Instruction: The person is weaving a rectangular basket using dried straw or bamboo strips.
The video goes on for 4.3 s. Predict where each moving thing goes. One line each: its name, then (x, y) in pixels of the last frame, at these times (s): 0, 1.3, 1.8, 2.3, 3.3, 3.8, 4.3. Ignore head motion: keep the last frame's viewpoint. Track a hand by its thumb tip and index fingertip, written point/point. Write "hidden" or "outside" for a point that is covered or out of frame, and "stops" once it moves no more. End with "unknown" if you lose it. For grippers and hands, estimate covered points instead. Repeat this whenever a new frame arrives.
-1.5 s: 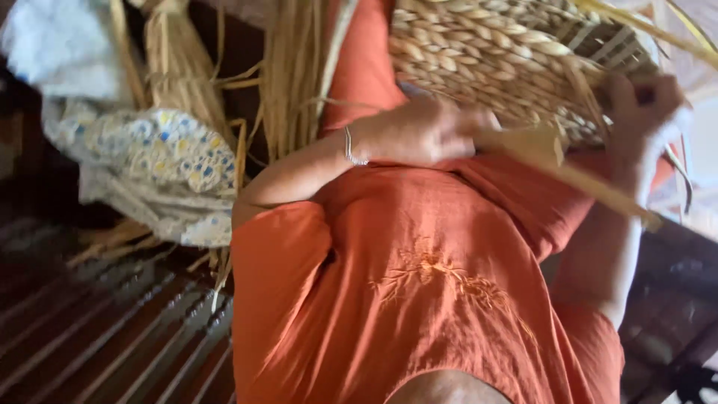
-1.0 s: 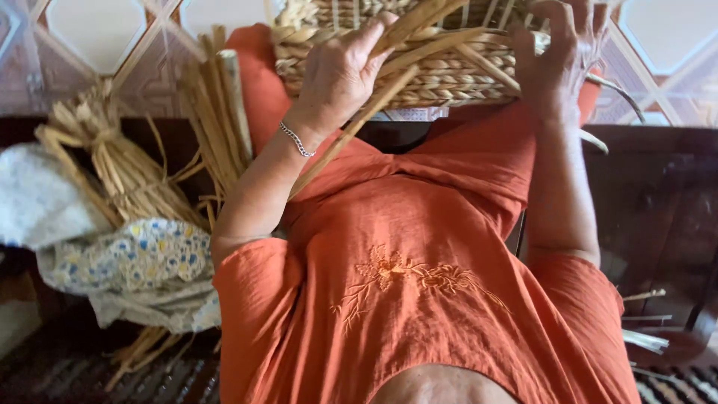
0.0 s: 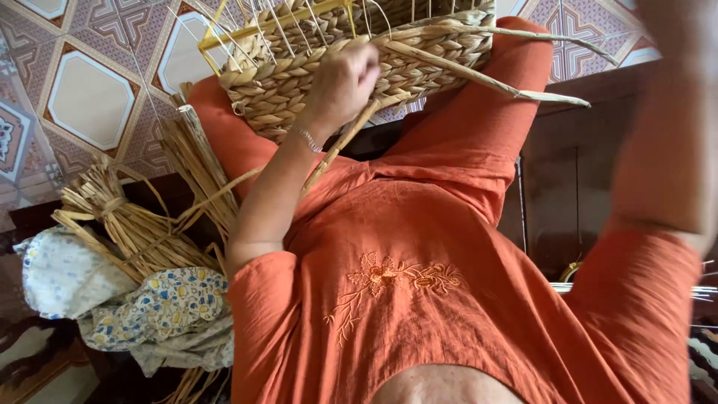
woven rectangular basket with yellow frame: (353, 56) (338, 61) (340, 64) (340, 60) (335, 59) (342, 59) (344, 53)
left hand: (371, 68)/(370, 66) (386, 26)/outside (408, 58)/(417, 37) (415, 30)/(415, 22) (405, 13)/outside (441, 59)/(428, 46) (435, 13)/outside
right hand: (499, 6)/(496, 2) (431, 75)/(445, 61) unknown

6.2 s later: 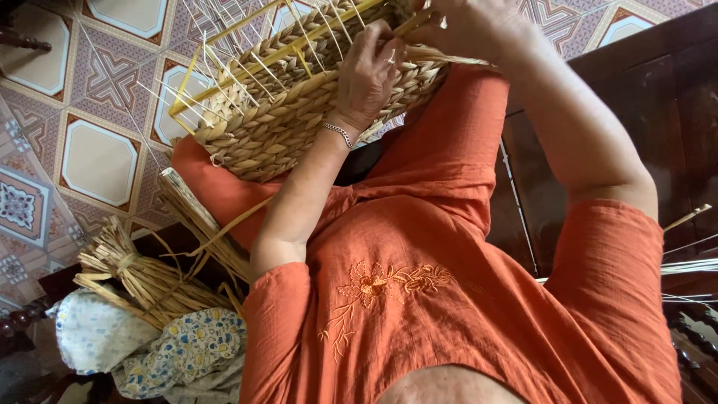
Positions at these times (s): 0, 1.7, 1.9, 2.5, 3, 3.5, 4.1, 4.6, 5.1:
woven rectangular basket with yellow frame: (309, 90) (301, 83) (300, 81) (299, 79) (293, 78) (293, 73) (299, 66) (301, 70) (303, 78)
left hand: (396, 41)/(395, 34) (421, 26)/(410, 16) (406, 20)/(400, 5) (403, 1)/outside (414, 17)/(415, 2) outside (434, 4)/(422, 22) (402, 60)/(409, 56) (407, 37)/(413, 28)

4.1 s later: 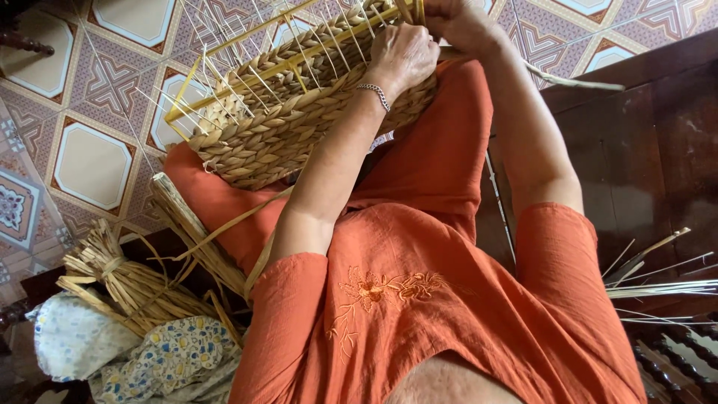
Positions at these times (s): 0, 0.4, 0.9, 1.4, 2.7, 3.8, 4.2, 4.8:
woven rectangular basket with yellow frame: (303, 92) (304, 95) (305, 103) (302, 103) (342, 79) (335, 109) (343, 113) (334, 121)
left hand: (429, 43)/(418, 58) (400, 91)/(406, 88) (405, 71)/(411, 63) (414, 28)/(421, 43) unknown
right hand: (417, 25)/(407, 21) (441, 18)/(433, 20) (440, 15)/(442, 19) outside (414, 64)/(439, 33) (325, 180)/(291, 174) (354, 116)/(359, 114) (316, 117)/(324, 114)

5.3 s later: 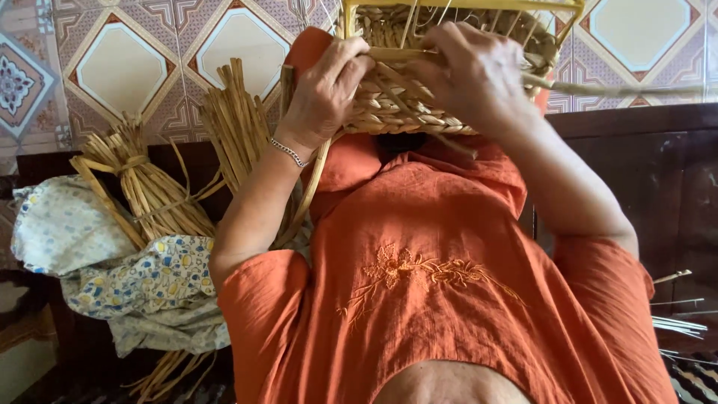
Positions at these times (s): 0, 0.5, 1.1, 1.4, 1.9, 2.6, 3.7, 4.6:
woven rectangular basket with yellow frame: (449, 63) (445, 62) (446, 65) (442, 66) (445, 69) (443, 70) (443, 74) (440, 76)
left hand: (364, 60)/(368, 58) (368, 36)/(370, 1) (373, 74)/(403, 51) (407, 75)/(392, 63) (384, 65)/(374, 72) (414, 45)/(423, 29) (405, 62)/(396, 69) (424, 66)/(425, 65)
right hand: (422, 55)/(437, 53) (423, 66)/(433, 63) (437, 47)/(439, 57) (439, 39)/(440, 45) (421, 53)/(458, 61) (458, 93)/(472, 98) (456, 68)/(473, 66) (476, 99)/(475, 103)

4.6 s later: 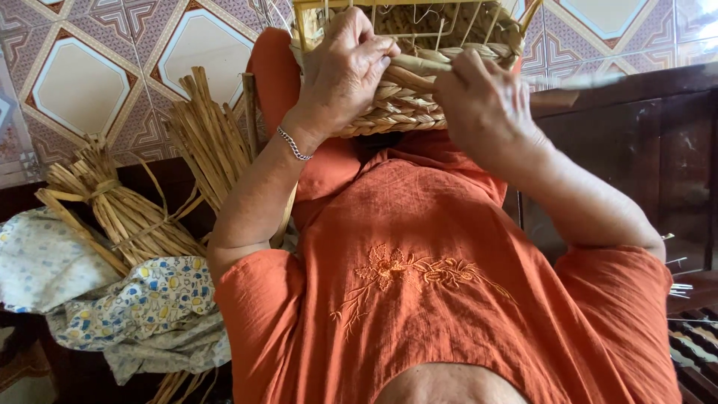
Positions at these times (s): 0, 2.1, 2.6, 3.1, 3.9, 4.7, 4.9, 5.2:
woven rectangular basket with yellow frame: (409, 62) (418, 49) (418, 51) (415, 56) (411, 56) (402, 48) (402, 57) (385, 53)
right hand: (449, 84)/(448, 88) (401, 94)/(396, 85) (408, 95)/(393, 72) (398, 101)/(388, 81) (466, 63)/(466, 31) (440, 57)/(444, 60) (433, 39)/(448, 33) (406, 54)/(422, 73)

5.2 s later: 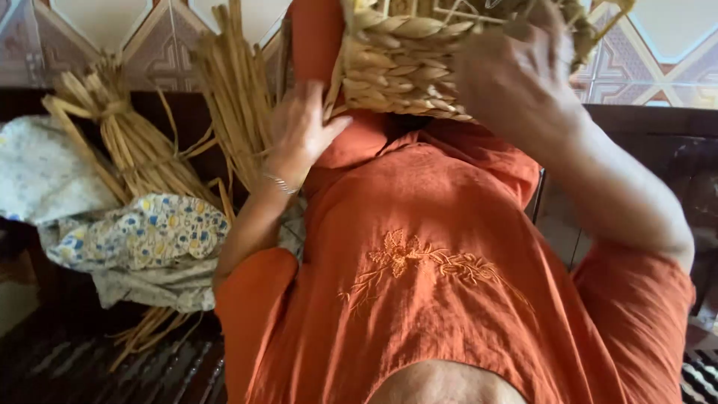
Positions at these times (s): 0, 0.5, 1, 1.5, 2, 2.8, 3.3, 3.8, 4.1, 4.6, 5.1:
woven rectangular basket with yellow frame: (454, 45) (468, 47) (460, 43) (470, 47) (465, 37) (457, 41) (469, 37) (464, 37) (458, 36) (458, 34) (468, 37)
long dried straw strip: hidden (235, 65) (355, 86) (555, 148) (525, 195) (624, 99) (527, 52) (537, 154) (523, 172) (537, 161) (665, 124)
left hand: (346, 113)/(323, 83) (244, 83)/(240, 84) (343, 118)/(345, 112) (463, 82)/(477, 65) (451, 61)/(454, 58) (462, 32)/(482, 10) (478, 58)/(500, 31) (482, 41)/(479, 48) (480, 41)/(478, 53) (489, 27)/(506, 11) (497, 46)/(525, 40)
right hand: (476, 51)/(486, 73) (520, 39)/(530, 63) (510, 58)/(532, 45) outside unknown

